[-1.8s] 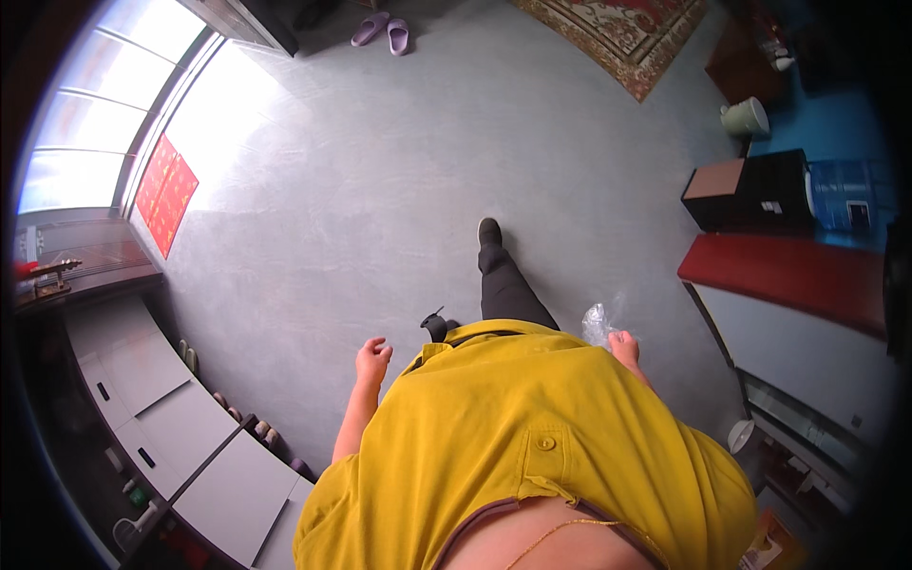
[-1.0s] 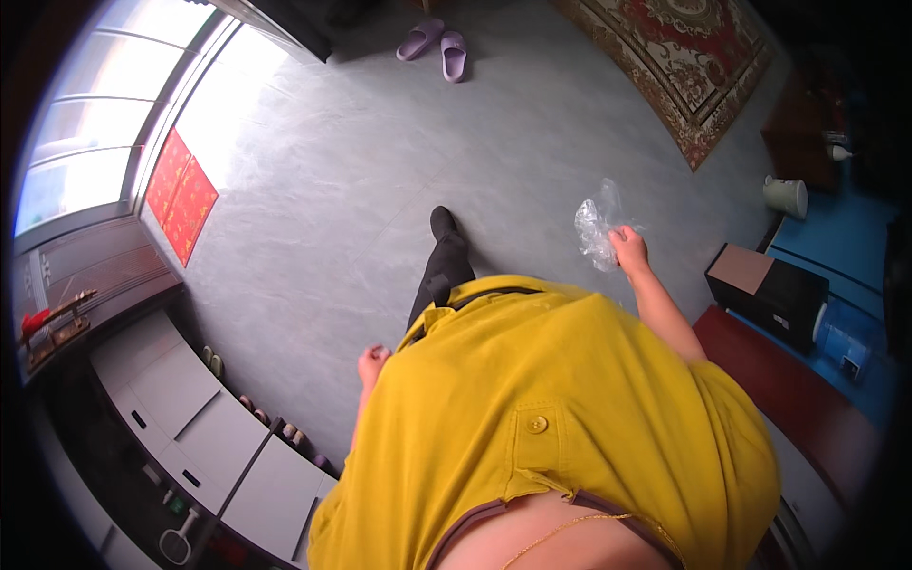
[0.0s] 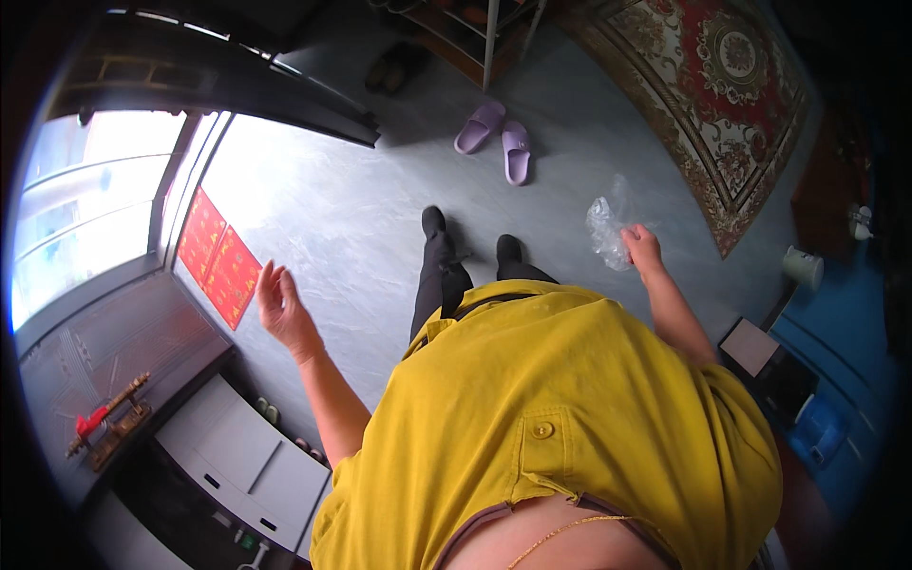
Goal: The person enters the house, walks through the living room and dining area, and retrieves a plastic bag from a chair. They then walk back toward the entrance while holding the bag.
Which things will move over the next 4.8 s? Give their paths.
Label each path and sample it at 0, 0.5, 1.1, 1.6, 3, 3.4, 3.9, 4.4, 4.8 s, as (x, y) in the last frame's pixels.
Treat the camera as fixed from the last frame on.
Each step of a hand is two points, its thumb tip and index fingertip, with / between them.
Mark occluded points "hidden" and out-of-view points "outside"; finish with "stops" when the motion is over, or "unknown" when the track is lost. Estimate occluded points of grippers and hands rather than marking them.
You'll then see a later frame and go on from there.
clear plastic bag: (608, 228) (579, 238) (572, 184) (572, 184) (573, 200) (570, 198) (561, 173) (552, 179) (563, 174)
left hand: (284, 273)/(271, 263) (106, 107)/(69, 141) unknown
right hand: (624, 234)/(627, 236) (591, 252)/(594, 256) (584, 197)/(585, 205) (583, 197)/(586, 201) (585, 210)/(587, 214) (579, 212)/(582, 216) (570, 185)/(573, 191) (565, 191)/(568, 195) (573, 186)/(577, 192)

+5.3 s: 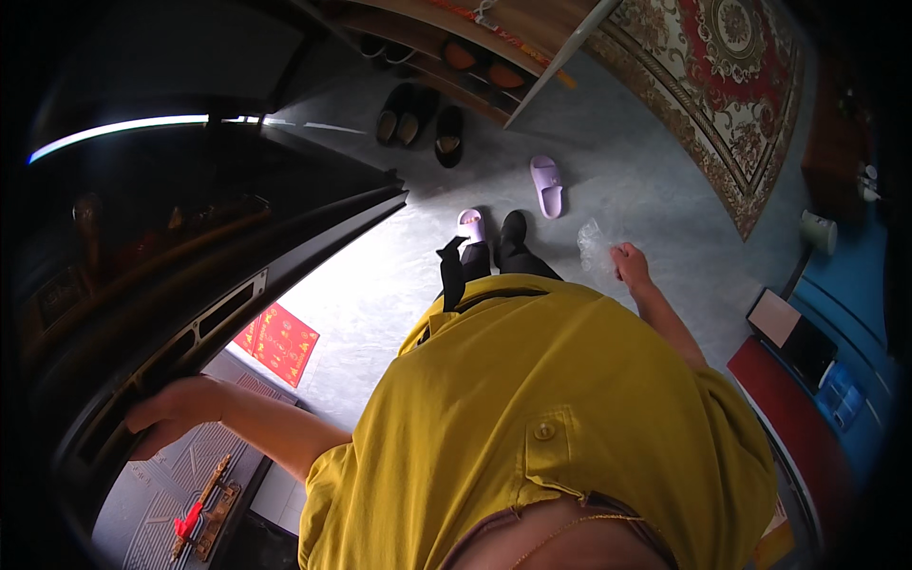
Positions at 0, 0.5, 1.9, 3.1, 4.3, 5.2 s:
clear plastic bag: (596, 249) (596, 239) (573, 268) (606, 291) (760, 303) (758, 369)
left hand: (125, 421)/(114, 440) (135, 416)/(115, 445) (134, 407)/(118, 443) (147, 402)/(136, 444) (809, 188)/(808, 181) (774, 373)/(769, 374)
right hand: (612, 249)/(615, 254) (605, 256)/(607, 258) (588, 265)/(590, 269) (624, 285)/(625, 289) (756, 313)/(757, 305) (736, 365)/(734, 367)

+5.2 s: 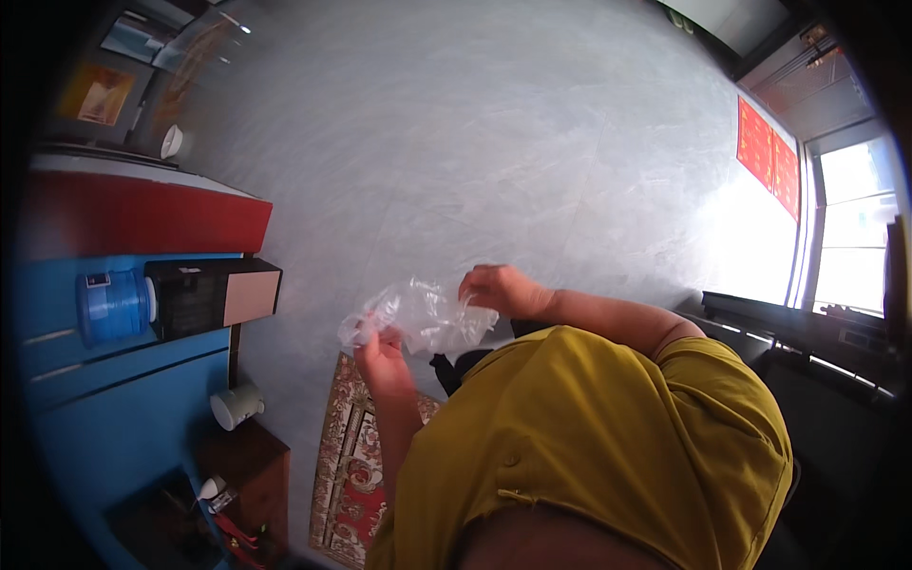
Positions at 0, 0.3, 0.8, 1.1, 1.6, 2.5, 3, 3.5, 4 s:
clear plastic bag: (420, 316) (448, 248) (436, 236) (378, 212) (454, 204) (494, 13) (422, 198) (334, 102) (342, 15)
left hand: (378, 326)/(381, 317) (354, 256)/(361, 250) (348, 215)/(351, 215) (324, 225)/(327, 217) (475, 267)/(478, 243) (416, 131)/(415, 110) (368, 202)/(370, 192) (279, 97)/(291, 97) (297, 23)/(302, 25)
right hand: (478, 306)/(473, 299) (508, 249)/(508, 243) (547, 232)/(544, 228) (529, 233)/(525, 227) (496, 198)/(486, 204) (578, 112)/(559, 105) (466, 175)/(461, 175) (390, 94)/(388, 94) (391, 8)/(390, 10)

